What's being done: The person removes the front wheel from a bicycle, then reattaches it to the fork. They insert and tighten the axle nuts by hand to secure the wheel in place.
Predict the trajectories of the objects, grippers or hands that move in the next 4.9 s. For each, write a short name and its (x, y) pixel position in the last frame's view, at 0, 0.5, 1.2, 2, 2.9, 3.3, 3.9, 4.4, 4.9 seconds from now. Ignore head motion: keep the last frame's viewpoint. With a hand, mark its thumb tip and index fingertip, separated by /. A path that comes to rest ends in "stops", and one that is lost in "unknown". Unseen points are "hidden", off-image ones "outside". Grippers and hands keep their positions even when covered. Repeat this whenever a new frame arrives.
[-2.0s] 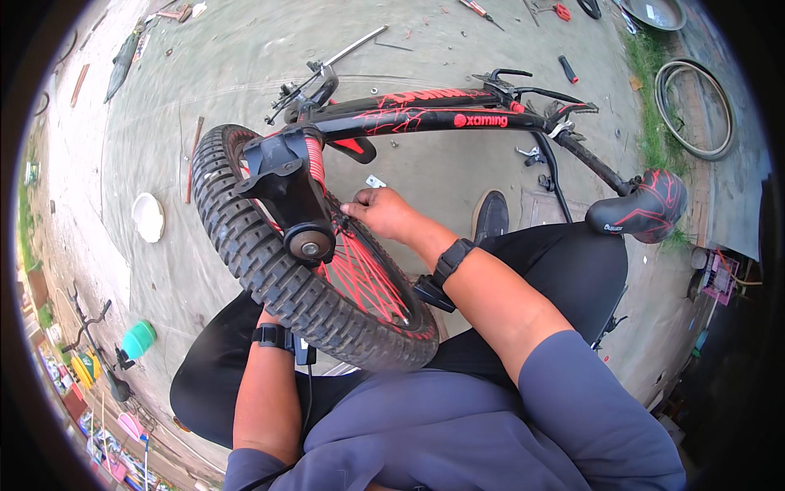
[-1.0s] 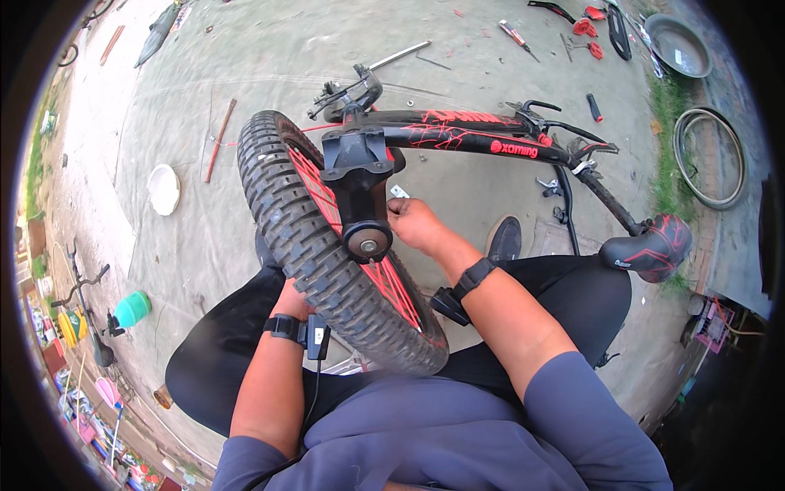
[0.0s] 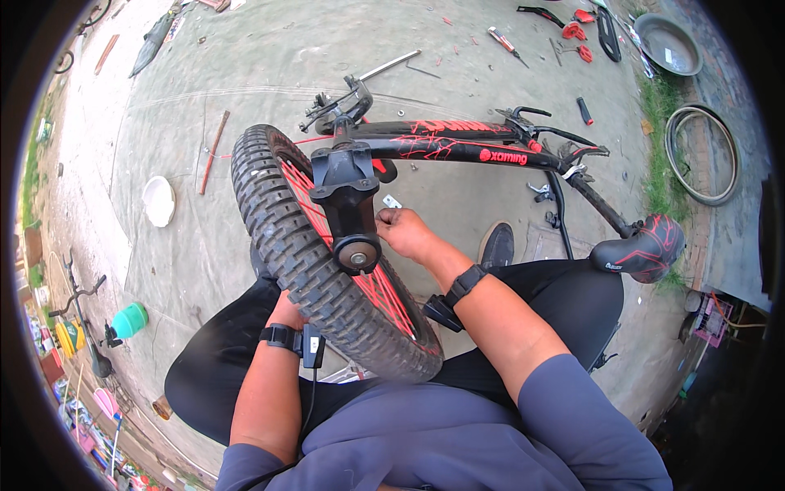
black bicycle wheel with red spokes: (335, 253) (336, 251) (339, 250) (338, 251) (377, 231) (384, 227) stops
left hand: (307, 263)/(320, 258) (323, 272)/(327, 257) (307, 263)/(320, 257) (308, 262)/(324, 260) (331, 254)/(339, 258) stops
right hand: (364, 223)/(375, 232) (364, 223)/(375, 234) (365, 224)/(370, 233) (362, 226)/(372, 234) (388, 216)/(390, 215) (398, 215)/(400, 215) stops

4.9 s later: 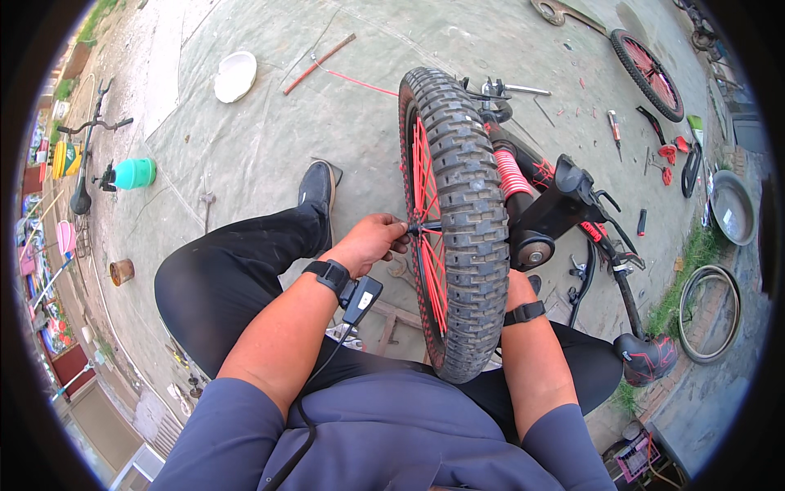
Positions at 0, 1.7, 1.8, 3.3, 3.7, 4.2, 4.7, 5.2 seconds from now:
black bicycle wheel with red spokes: (453, 226) (444, 218) (443, 218) (429, 258) (417, 192) (412, 178) (412, 198) (464, 239)
left hand: (406, 224)/(408, 232) (386, 181)/(386, 182) (382, 175)/(384, 175) (176, 108)/(197, 107) (251, 158)/(259, 157) (256, 168)/(259, 165) (194, 97)/(213, 109) (487, 195)/(428, 118)
right hand: (460, 219)/(462, 221) (487, 217)/(479, 224) (500, 216)/(486, 230) (442, 318)/(466, 253) (431, 295)/(434, 245) (425, 294)/(429, 243) (420, 240)/(410, 191) (532, 256)/(540, 237)

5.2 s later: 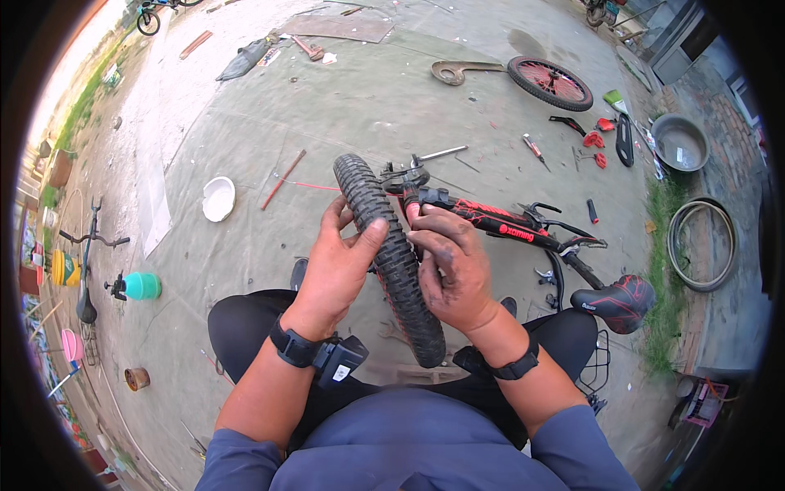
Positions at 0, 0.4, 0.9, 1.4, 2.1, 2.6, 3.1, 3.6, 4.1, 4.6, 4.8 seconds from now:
black bicycle wheel with red spokes: (390, 258) (390, 260) (361, 260) (373, 233) (389, 208) (416, 210) (410, 180) (385, 170) stops
black and red bicycle frame: (485, 220) (486, 220) (485, 210) (501, 165) (506, 162) (500, 156) (505, 186) (507, 203) (502, 189) (485, 151) (483, 150)
left hand: (384, 224)/(352, 198) (389, 235)/(345, 200) (317, 224)/(293, 198) (343, 187)/(308, 170) (353, 174)/(339, 176) (370, 194)/(346, 196) (384, 185)/(363, 193) (394, 183)/(370, 192) (405, 181)/(377, 197) (390, 174)/(376, 197) (381, 172)/(367, 194)
right hand: (431, 251)/(416, 232) (572, 297)/(580, 259) (581, 284)/(594, 276) (622, 184)/(629, 179) (624, 162)/(627, 156) (605, 160)/(605, 157) (604, 196)/(606, 189) (610, 226)/(610, 216) (598, 197)/(591, 185) (478, 91)/(480, 109) (486, 97)/(478, 111)

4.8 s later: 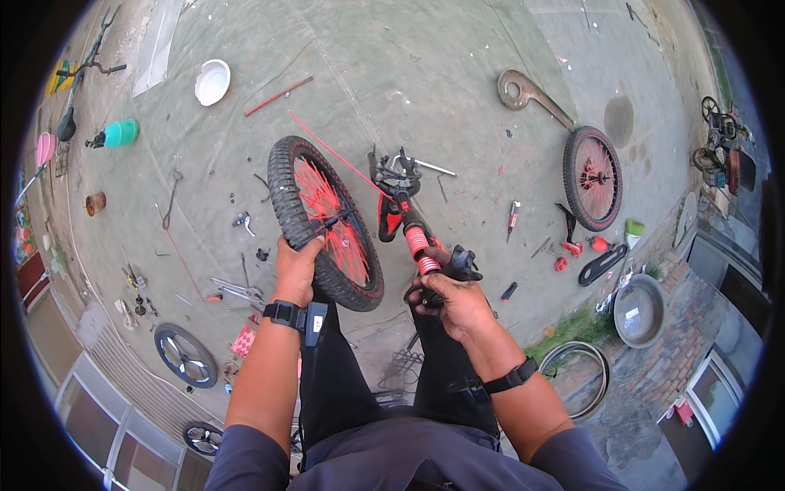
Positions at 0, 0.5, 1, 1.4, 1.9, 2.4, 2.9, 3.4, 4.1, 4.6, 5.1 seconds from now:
black bicycle wheel with red spokes: (326, 223) (322, 224) (263, 211) (180, 185) (208, 114) (336, 161) (351, 176) (371, 201) (364, 196) (357, 191) (359, 190)
black and red bicycle frame: (429, 243) (449, 259) (480, 281) (484, 300) (483, 311) (484, 319) (479, 329) (477, 333) (471, 327) (463, 318) (462, 317)
left hand: (320, 235)/(306, 230) (310, 232)/(299, 228) (223, 210)/(222, 214) (100, 180)/(115, 183) (109, 112)/(124, 114) (283, 137)/(288, 144) (316, 164)/(316, 169) (348, 194)/(344, 197) (357, 207)/(345, 204) (350, 202)/(341, 200) (357, 201)/(345, 196)
right hand: (423, 277)/(427, 253) (493, 341)/(485, 307) (526, 386)/(520, 355) (527, 404)/(521, 377) (520, 409)/(513, 384) (522, 424)/(516, 401) (519, 439)/(515, 415) (515, 444)/(510, 412) (507, 440)/(499, 403) (501, 431)/(491, 393) (503, 425)/(504, 378)

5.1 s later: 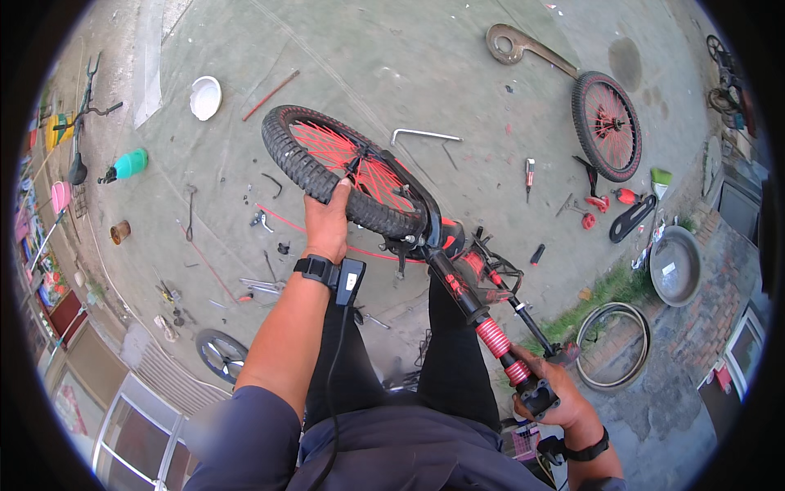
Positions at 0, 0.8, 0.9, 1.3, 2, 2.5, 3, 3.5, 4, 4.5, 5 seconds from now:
black bicycle wheel with red spokes: (345, 171) (352, 165) (353, 163) (355, 154) (364, 143) (364, 141) (368, 135) (370, 133) (369, 135) (359, 149) (352, 156)
black and red bicycle frame: (464, 287) (467, 285) (467, 284) (469, 274) (484, 263) (486, 259) (498, 249) (502, 242) (497, 250) (481, 263) (470, 272)
left hand: (343, 182)/(333, 179) (357, 168)/(344, 163) (358, 168)/(344, 162) (379, 157)/(364, 153) (405, 146)/(365, 144) (403, 147)/(360, 140) (409, 132)/(360, 129) (411, 125)/(363, 126) (408, 130)/(354, 127) (394, 157)/(354, 152) (379, 170)/(345, 163)
right hand: (515, 406)/(513, 352) (521, 402)/(520, 349) (521, 402)/(520, 347) (523, 392)/(522, 336) (550, 377)/(548, 321) (557, 373)/(561, 313) (578, 355)/(576, 299) (591, 343)/(585, 287) (581, 352)/(576, 300) (557, 371)/(556, 320) (538, 383)/(533, 337)

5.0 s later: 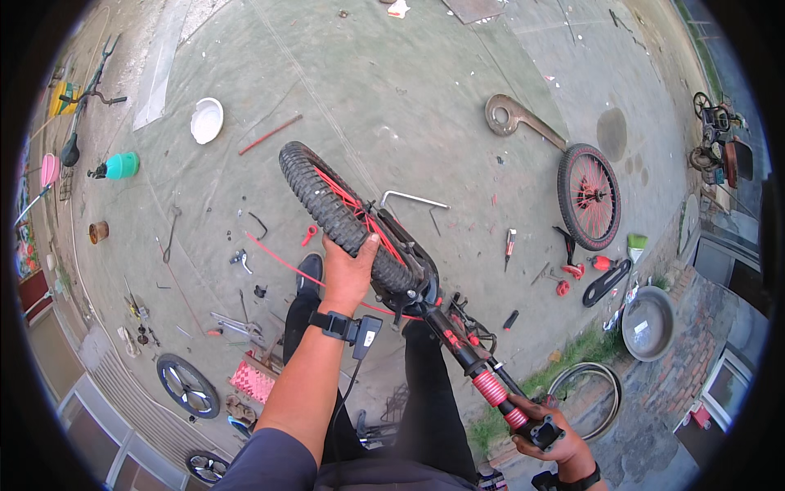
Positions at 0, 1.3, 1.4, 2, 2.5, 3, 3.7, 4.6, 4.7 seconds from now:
black and red bicycle frame: (454, 340) (445, 341) (442, 341) (443, 347) (442, 354) (445, 357) (449, 346) stops
left hand: (376, 236)/(342, 223) (367, 222)/(356, 217) (364, 222)/(353, 219) (335, 228)/(315, 219) (231, 282)/(220, 270) (240, 347)/(229, 335) (239, 375)/(233, 353) (263, 390)/(263, 380) (263, 388)/(263, 378)
right hand: (516, 440)/(511, 400) (505, 451)/(511, 402) (498, 456)/(508, 407) (494, 446)/(530, 409) (495, 441)/(529, 407) (493, 441)/(528, 405) (445, 421)/(463, 402) (406, 391)/(420, 379) (407, 390)/(420, 378)

